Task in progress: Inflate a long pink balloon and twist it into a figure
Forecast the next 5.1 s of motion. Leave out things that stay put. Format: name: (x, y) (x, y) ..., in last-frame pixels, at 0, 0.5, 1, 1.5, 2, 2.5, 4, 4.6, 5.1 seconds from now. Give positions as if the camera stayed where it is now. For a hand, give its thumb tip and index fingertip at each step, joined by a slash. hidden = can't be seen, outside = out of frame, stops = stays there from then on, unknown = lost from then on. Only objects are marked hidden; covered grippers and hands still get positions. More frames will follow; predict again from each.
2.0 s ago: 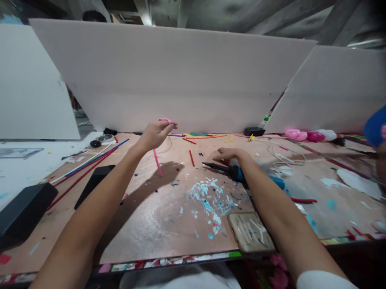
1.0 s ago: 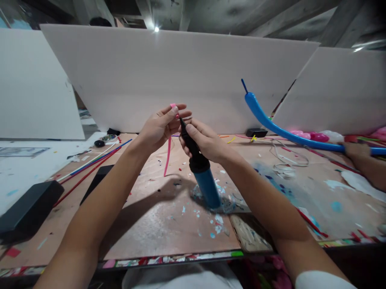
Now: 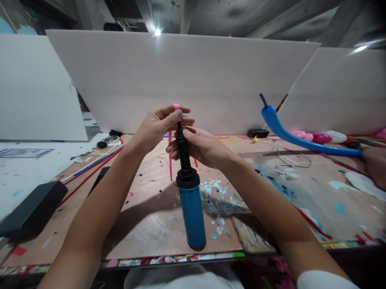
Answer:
long pink balloon: (170, 140) (173, 142) (175, 144) (184, 149) (180, 150) (172, 126) (219, 169) (155, 104) (122, 102)
blue and black hand pump: (189, 186) (194, 190) (195, 191) (196, 193) (195, 193) (195, 195) (196, 195) (177, 150) (171, 157)
left hand: (185, 109)/(189, 113) (191, 112)/(196, 115) (196, 114)/(198, 104) (205, 118)/(213, 106) (202, 119)/(192, 120) (201, 131)/(195, 127) (199, 135)/(197, 135) (159, 103)/(162, 105) (132, 103)/(131, 107)
right hand: (181, 129)/(172, 136) (188, 137)/(183, 149) (196, 125)/(209, 128) (204, 127)/(207, 125) (203, 130)/(202, 123) (199, 133)/(202, 127) (213, 139)/(212, 140) (186, 127)/(183, 137) (172, 152)/(167, 164)

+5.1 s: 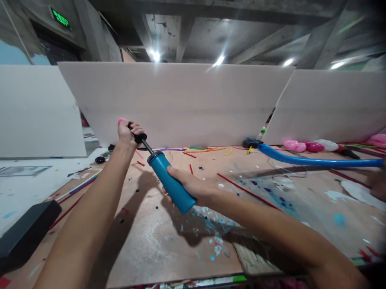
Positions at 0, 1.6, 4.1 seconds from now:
long pink balloon: (121, 121) hidden (76, 93)
blue and black hand pump: (165, 173) (161, 169) (152, 169)
right hand: (167, 167)/(162, 180) (161, 158)/(154, 176) (149, 157)/(145, 169)

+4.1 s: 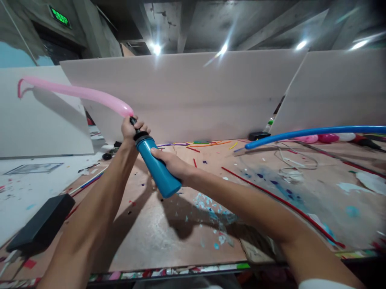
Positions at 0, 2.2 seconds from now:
long pink balloon: (75, 92) (50, 94)
blue and black hand pump: (155, 164) (162, 167)
left hand: (130, 117)/(132, 120) (141, 131)/(143, 134)
right hand: (151, 152)/(147, 164) (156, 157)/(154, 162)

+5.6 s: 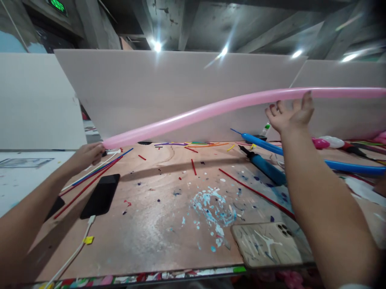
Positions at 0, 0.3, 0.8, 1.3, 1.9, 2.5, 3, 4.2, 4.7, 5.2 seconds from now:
long pink balloon: (241, 101) (245, 112) (232, 71) (217, 78) (209, 74) (207, 76) (205, 77) (205, 78) (201, 79) (202, 80)
left hand: (104, 146)/(101, 153) (138, 151)/(134, 160) (157, 172)/(152, 180) (156, 174)/(147, 186) (157, 175)/(149, 187) stops
right hand: (303, 100)/(294, 100) (225, 110)/(215, 118) (180, 127)/(180, 129) (176, 133)/(177, 132) (173, 138)/(175, 136) (172, 140)/(174, 136) (172, 140)/(173, 137) (171, 141)/(172, 139) stops

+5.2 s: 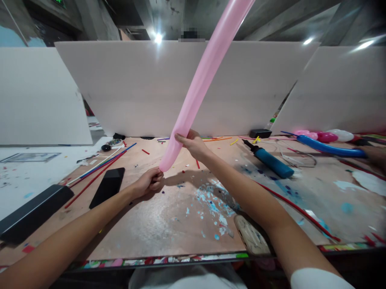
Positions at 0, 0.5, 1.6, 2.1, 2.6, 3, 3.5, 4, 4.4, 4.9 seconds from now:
long pink balloon: (207, 70) (207, 70) (205, 72) (203, 70) (201, 69) (199, 69) (233, 68) (264, 89) (244, 70) (197, 75)
left hand: (162, 169)/(156, 180) (163, 171)/(156, 180) (163, 171)/(156, 180) (163, 171)/(156, 180) (163, 172)/(156, 180) (164, 172)/(156, 180) (156, 166)/(148, 172) (140, 154)/(133, 160) (165, 171)/(159, 177) (172, 183)/(166, 185)
right hand: (174, 135)/(175, 134) (174, 136)/(175, 135) (174, 136)/(174, 136) (173, 136)/(175, 138) (173, 137)/(175, 138) (171, 138)/(173, 138) (196, 116)/(191, 122) (196, 124)/(200, 127) (176, 138)/(172, 140) (173, 143)/(173, 148)

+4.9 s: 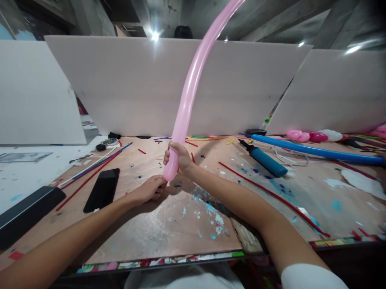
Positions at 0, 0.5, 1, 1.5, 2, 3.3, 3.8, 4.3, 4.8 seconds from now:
long pink balloon: (194, 74) (194, 74) (193, 74) (191, 73) (190, 74) (188, 70) (187, 70) (185, 70) (179, 69)
left hand: (169, 183)/(162, 185) (168, 181)/(161, 185) (168, 180)/(161, 185) (168, 180)/(161, 185) (168, 180)/(161, 185) (159, 166)/(152, 174) (162, 171)/(157, 177) (159, 164)/(155, 171) (162, 167)/(158, 177)
right hand: (170, 142)/(170, 148) (169, 143)/(171, 149) (168, 143)/(171, 149) (168, 143)/(171, 151) (167, 144)/(171, 151) (155, 157)/(154, 169) (159, 153)/(156, 165) (159, 152)/(154, 162) (157, 154)/(159, 166)

